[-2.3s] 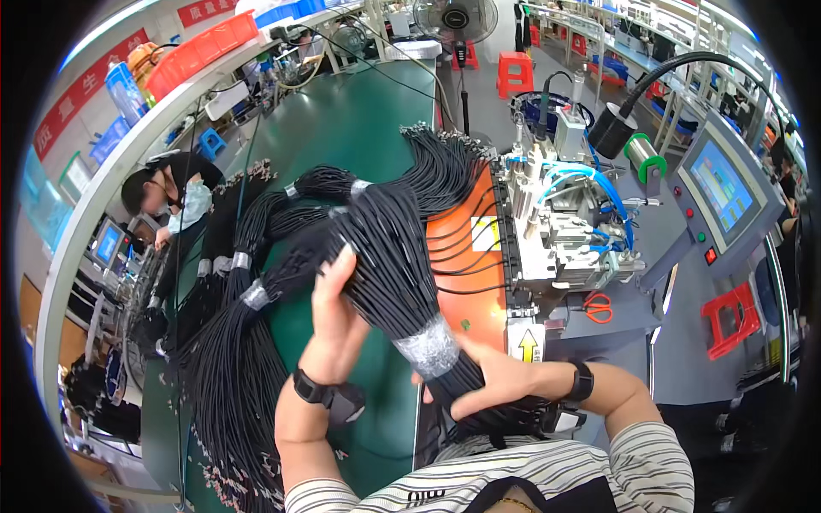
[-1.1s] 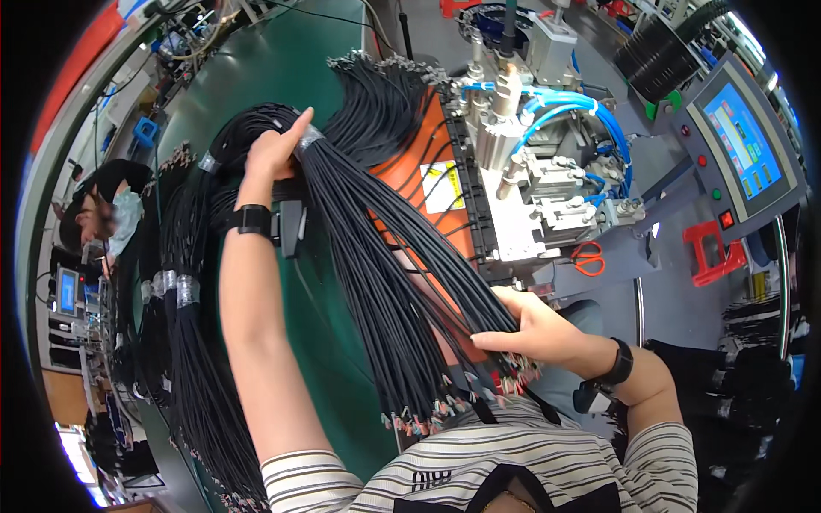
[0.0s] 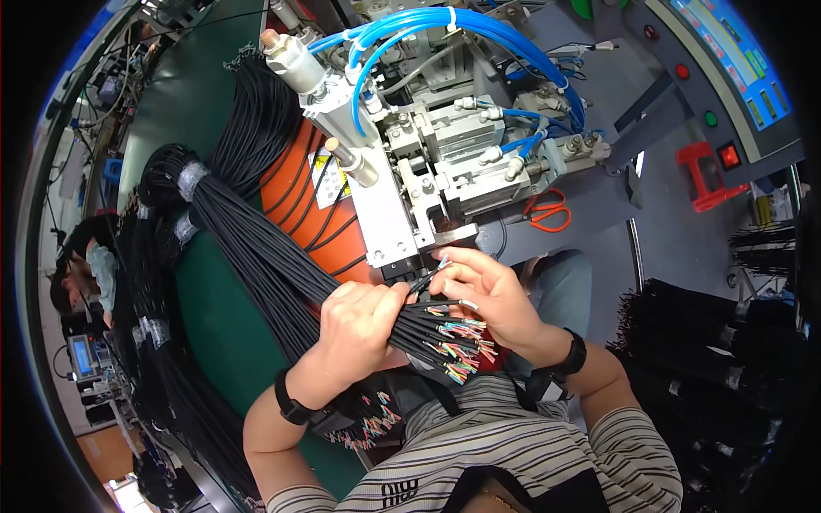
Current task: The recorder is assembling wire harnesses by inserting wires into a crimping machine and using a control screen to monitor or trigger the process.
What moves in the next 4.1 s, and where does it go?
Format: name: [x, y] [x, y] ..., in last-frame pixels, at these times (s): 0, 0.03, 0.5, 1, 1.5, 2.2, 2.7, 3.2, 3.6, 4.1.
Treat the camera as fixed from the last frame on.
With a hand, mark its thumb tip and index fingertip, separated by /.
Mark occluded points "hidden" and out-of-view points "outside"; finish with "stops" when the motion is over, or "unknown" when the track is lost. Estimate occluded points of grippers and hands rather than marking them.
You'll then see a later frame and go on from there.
left hand: [406, 316]/[407, 288] [408, 315]/[408, 288] [423, 314]/[415, 291] [422, 318]/[413, 290] [423, 327]/[420, 294] [427, 336]/[421, 314] [417, 316]/[426, 278] [415, 319]/[426, 283] [418, 317]/[428, 282] [421, 311]/[428, 281]
right hand: [450, 277]/[430, 269] [448, 279]/[429, 269] [437, 288]/[424, 277] [426, 291]/[414, 272] [450, 291]/[430, 284] [441, 296]/[441, 294] [445, 280]/[449, 274] stops

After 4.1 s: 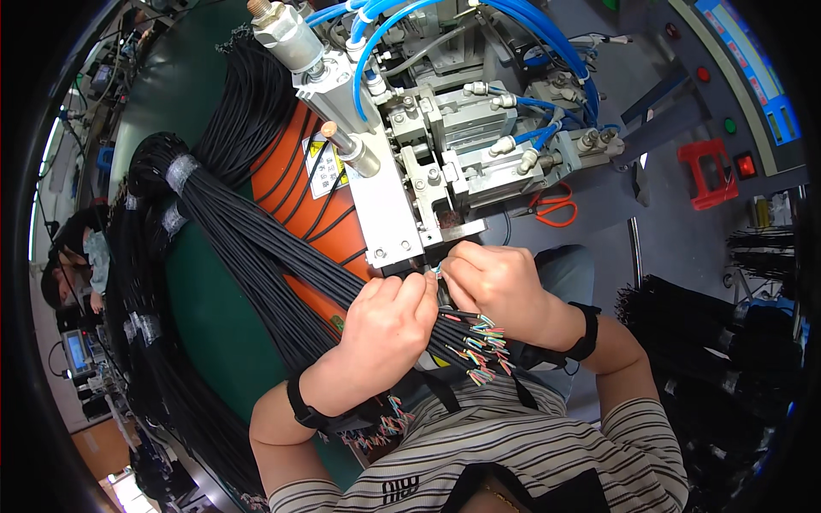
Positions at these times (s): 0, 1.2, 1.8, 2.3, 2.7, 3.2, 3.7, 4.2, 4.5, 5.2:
taped bundle of black cables: [254, 240] [253, 240] [252, 240] [253, 238] [252, 240] [251, 243] [247, 253] [251, 253] [250, 251] [270, 249]
left hand: [422, 309]/[430, 277] [422, 314]/[432, 279] [418, 319]/[436, 274] [420, 318]/[433, 278] [422, 314]/[433, 275] [422, 307]/[431, 275] [375, 316]/[385, 282] [415, 314]/[417, 291] [425, 319]/[418, 288] [422, 323]/[421, 297]
right hand: [450, 277]/[450, 269] [451, 277]/[450, 269] [449, 273]/[449, 265] [451, 273]/[451, 266] [449, 270]/[450, 263] [451, 266]/[451, 261] [453, 278]/[453, 273] [444, 288]/[434, 280] [445, 286]/[427, 282] [422, 295]/[419, 283]

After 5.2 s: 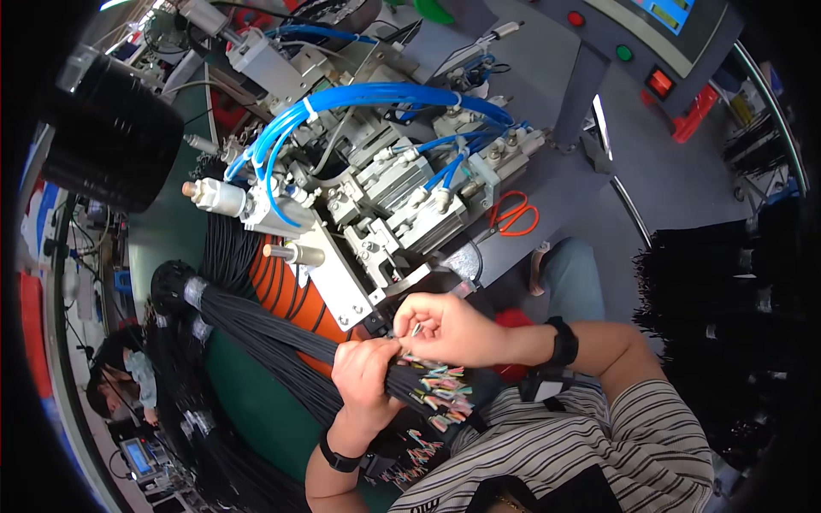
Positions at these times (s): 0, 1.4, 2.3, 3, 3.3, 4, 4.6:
taped bundle of black cables: [272, 340] [255, 344] [257, 342] stops
left hand: [412, 366]/[399, 346] [410, 374]/[397, 355] [407, 363]/[391, 351] [388, 374]/[386, 351] [395, 371]/[390, 351] [389, 368]/[388, 352] [403, 364]/[399, 333]
right hand: [397, 345]/[394, 335] [520, 60]/[495, 40] [411, 346]/[392, 336] [407, 339]/[393, 339] [411, 333]/[398, 329] [409, 339]/[399, 334] [422, 325]/[421, 318]

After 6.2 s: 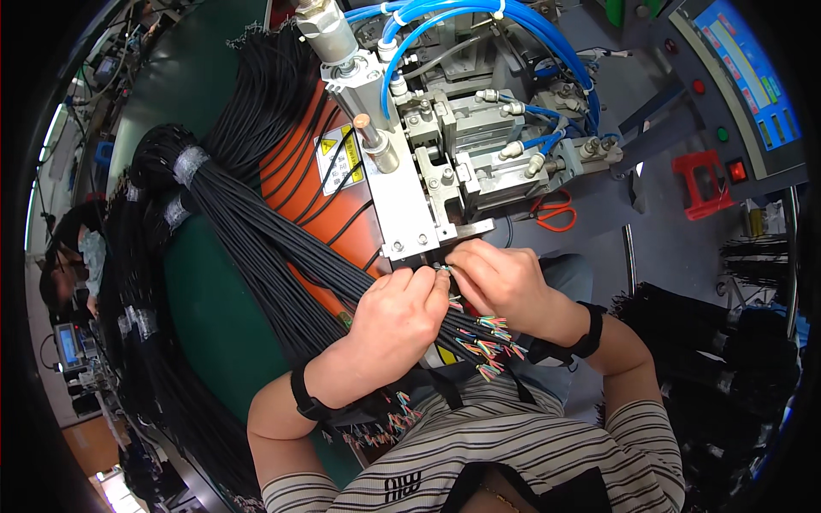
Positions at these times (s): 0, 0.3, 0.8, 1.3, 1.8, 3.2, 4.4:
left hand: [428, 310]/[443, 274] [427, 311]/[441, 276] [431, 305]/[446, 270] [397, 314]/[421, 278] [380, 318]/[392, 286] [432, 319]/[426, 290] [437, 299]/[427, 291]

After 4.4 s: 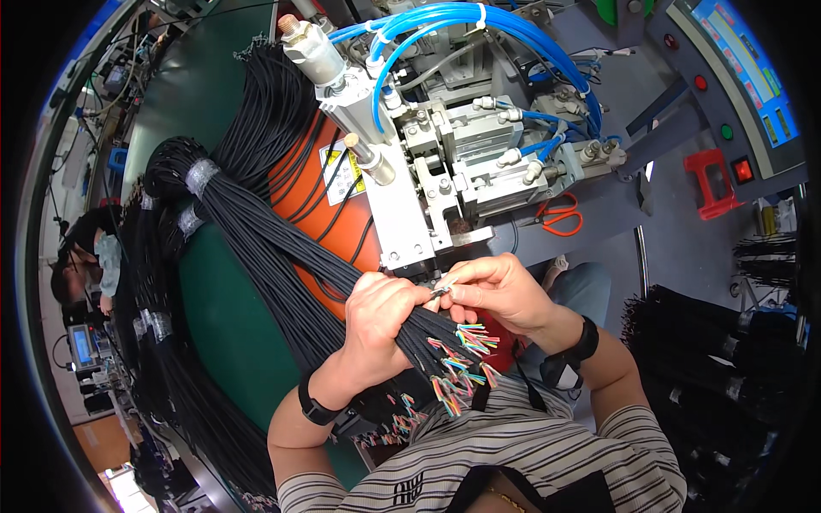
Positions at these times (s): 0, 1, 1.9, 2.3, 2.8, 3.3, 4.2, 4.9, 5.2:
left hand: [438, 305]/[428, 298] [422, 320]/[436, 280] [431, 312]/[444, 278] [429, 313]/[443, 279] [397, 318]/[402, 283] [436, 326]/[433, 293] [433, 318]/[429, 304] [440, 321]/[431, 310] [425, 325]/[434, 296]
right hand: [452, 289]/[435, 293] [458, 283]/[459, 278] [456, 280]/[458, 271] [463, 280]/[462, 272] [456, 307]/[448, 293] [460, 290]/[447, 283] [452, 298]/[443, 270] [452, 295]/[443, 290] [458, 286]/[462, 283]

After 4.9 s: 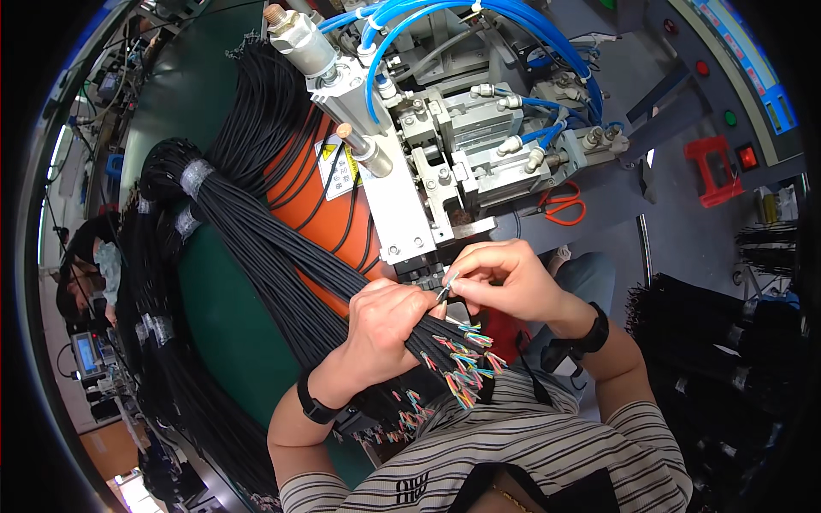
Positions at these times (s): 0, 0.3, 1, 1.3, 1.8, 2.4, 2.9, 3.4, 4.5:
left hand: [444, 315]/[434, 304] [428, 320]/[437, 289] [419, 319]/[434, 277] [419, 327]/[433, 278] [418, 335]/[433, 281] [425, 319]/[444, 278] [427, 310]/[445, 270] [393, 303]/[395, 267] [420, 336]/[426, 304]
right hand: [455, 288]/[446, 283] [461, 278]/[465, 275] [459, 272]/[461, 268] [456, 274]/[462, 271] [456, 274]/[460, 270] [459, 276]/[459, 268] [456, 269]/[460, 263] [468, 279]/[463, 271] [457, 309]/[443, 298]

